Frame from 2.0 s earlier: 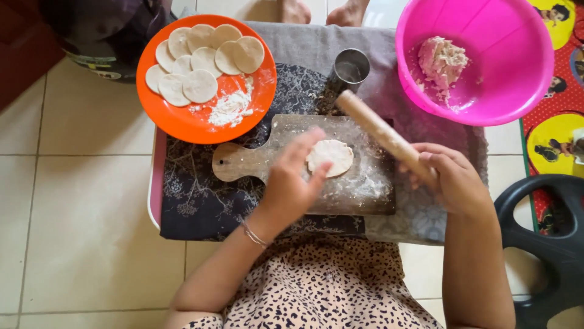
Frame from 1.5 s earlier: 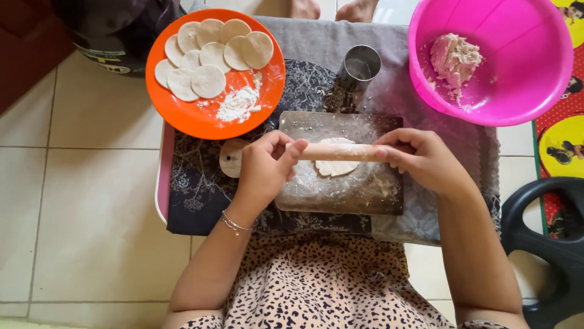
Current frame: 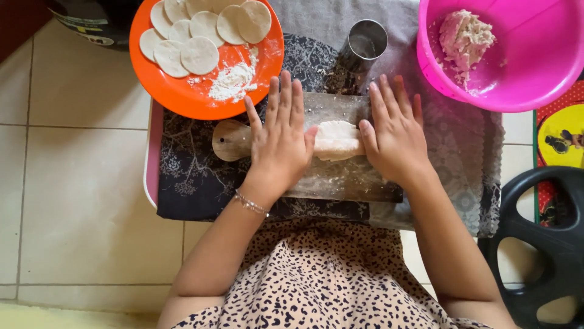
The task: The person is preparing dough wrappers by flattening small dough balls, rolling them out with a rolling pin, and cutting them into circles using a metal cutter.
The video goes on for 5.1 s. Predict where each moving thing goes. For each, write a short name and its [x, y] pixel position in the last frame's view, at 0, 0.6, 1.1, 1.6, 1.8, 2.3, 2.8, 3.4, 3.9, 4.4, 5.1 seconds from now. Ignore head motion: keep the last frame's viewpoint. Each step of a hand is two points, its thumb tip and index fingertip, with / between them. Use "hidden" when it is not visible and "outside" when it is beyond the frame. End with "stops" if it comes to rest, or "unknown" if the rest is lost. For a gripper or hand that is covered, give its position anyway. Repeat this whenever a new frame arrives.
left hand: [314, 122]/[296, 79] [307, 127]/[295, 83] [308, 140]/[298, 94] [305, 132]/[297, 84] [308, 143]/[301, 95] [306, 136]/[297, 89] [307, 124]/[296, 78] [306, 132]/[298, 87] [308, 125]/[295, 81] [312, 115]/[291, 68] [312, 111]/[291, 64]
right hand: [363, 125]/[374, 84] [364, 128]/[379, 89] [365, 138]/[379, 97] [364, 130]/[380, 91] [365, 141]/[378, 104] [363, 136]/[379, 98] [360, 123]/[380, 88] [360, 132]/[380, 94] [358, 124]/[379, 87] [360, 108]/[379, 75] [363, 108]/[380, 76]

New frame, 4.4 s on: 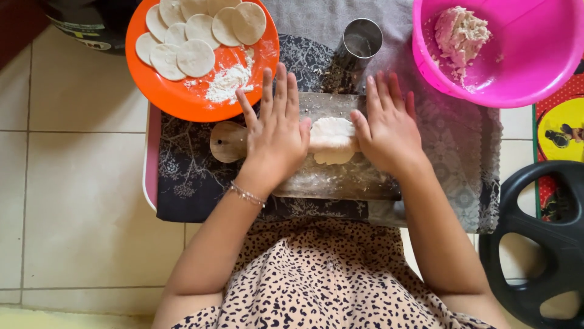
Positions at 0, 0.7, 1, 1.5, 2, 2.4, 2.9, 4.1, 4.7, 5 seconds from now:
wooden rolling pin: [332, 143] [333, 143] [331, 142] [331, 143] [333, 133] [332, 139] [332, 141] [335, 140] [339, 133] [337, 145]
left hand: [308, 117]/[287, 72] [308, 114]/[287, 69] [304, 110]/[291, 67] [305, 120]/[287, 73] [306, 96]/[283, 52] [307, 107]/[285, 62] [309, 118]/[287, 71] [314, 131]/[304, 88] [299, 144]/[295, 122] [322, 112]/[308, 88]
right hand: [355, 110]/[373, 78] [358, 110]/[374, 79] [354, 109]/[372, 75] [357, 117]/[376, 83] [361, 92]/[377, 64] [359, 104]/[377, 73] [358, 113]/[379, 80] [363, 127]/[370, 97] [368, 151]/[370, 122] [354, 112]/[363, 87]

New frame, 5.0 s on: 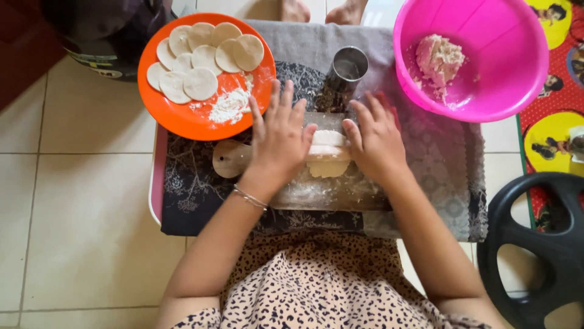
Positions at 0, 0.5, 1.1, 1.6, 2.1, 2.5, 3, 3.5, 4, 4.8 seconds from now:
wooden rolling pin: [329, 154] [329, 145] [329, 140] [330, 131] [330, 141] [330, 142] [329, 130] [329, 136] [330, 140] [327, 131]
left hand: [315, 123]/[302, 102] [314, 110]/[293, 79] [315, 109]/[295, 70] [315, 91]/[294, 55] [309, 106]/[296, 72] [295, 121]/[294, 86] [297, 98]/[288, 70] [299, 108]/[290, 75] [305, 119]/[289, 82] [315, 141]/[301, 140]
right hand: [345, 123]/[352, 101] [346, 119]/[359, 97] [351, 115]/[369, 87] [353, 97]/[369, 73] [351, 115]/[363, 86] [361, 126]/[361, 94] [363, 110]/[364, 83] [357, 115]/[363, 90] [360, 119]/[368, 92] [341, 145]/[346, 125]

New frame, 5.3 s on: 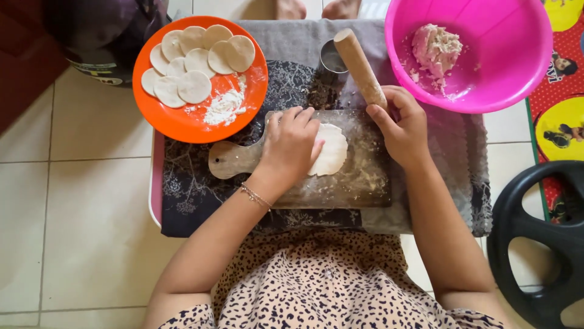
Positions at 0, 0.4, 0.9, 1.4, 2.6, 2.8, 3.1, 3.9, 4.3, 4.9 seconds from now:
wooden rolling pin: [367, 80] [371, 77] [369, 75] [368, 75] [358, 115] [357, 127] stops
flattened dough piece: [326, 149] [328, 155] [327, 157] [328, 160] [290, 145] [282, 152] [266, 150] [313, 168] [330, 181] [323, 161]
small dough scrap: hidden hidden hidden hidden [306, 165] [306, 165] [305, 162] [333, 151] [348, 162] hidden
left hand: [320, 143]/[315, 123] [324, 146]/[324, 146] [315, 154]/[321, 145] [332, 158]/[344, 152] [285, 138]/[287, 136] [276, 140]/[279, 140] [252, 136]/[262, 124] [305, 158]/[309, 144] [317, 142]/[326, 128] [325, 139]/[321, 118]
right hand: [366, 110]/[371, 100] [369, 106]/[375, 98] [367, 108]/[374, 99] [365, 109]/[373, 100] [367, 135]/[375, 118] [359, 142]/[372, 114] [308, 177]/[310, 148] [345, 153]/[346, 146] [360, 164]/[361, 149] [446, 98]/[443, 95]

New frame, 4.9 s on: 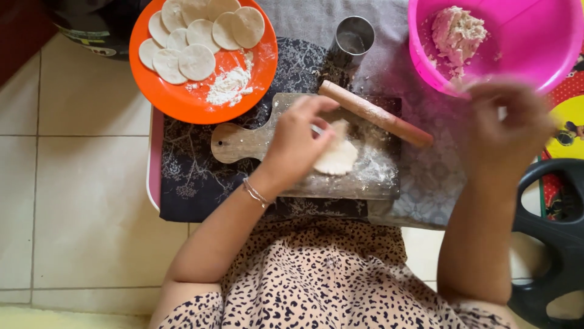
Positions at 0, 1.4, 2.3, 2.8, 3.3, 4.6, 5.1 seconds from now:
wooden rolling pin: [376, 113] [334, 154] [334, 158] [333, 158] [335, 158] [336, 143] [336, 133]
flattened dough piece: [334, 150] [333, 140] stops
left hand: [339, 126]/[335, 103] [319, 124]/[308, 82] [316, 134]/[302, 90] [317, 138]/[303, 94] [320, 142]/[303, 96] [317, 103]/[290, 61] [316, 80]/[290, 38]
right hand: [475, 90]/[474, 86] [357, 135]/[354, 122] [359, 139]/[371, 104] [358, 142]/[369, 107] [360, 140]/[373, 106] [357, 103]/[375, 73] [359, 85]/[379, 57]

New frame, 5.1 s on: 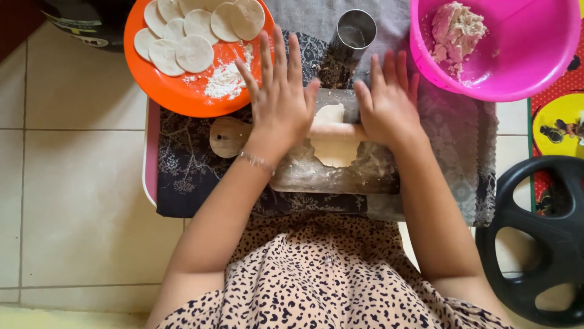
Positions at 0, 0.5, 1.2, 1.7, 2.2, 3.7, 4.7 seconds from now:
wooden rolling pin: [335, 132] [335, 144] [334, 110] [344, 118] [389, 106] [389, 113] [389, 113]
left hand: [315, 78]/[288, 34] [318, 111]/[290, 67] [321, 31]/outside [270, 86]/[267, 72] [329, 119]/[334, 99] [314, 136]/[313, 127] [318, 137]/[319, 113]
right hand: [358, 82]/[378, 54] [364, 105]/[375, 82] [381, 50]/[381, 48] [347, 131]/[360, 121] [381, 117]/[401, 105] [336, 147]/[347, 138] [343, 135]/[356, 135]

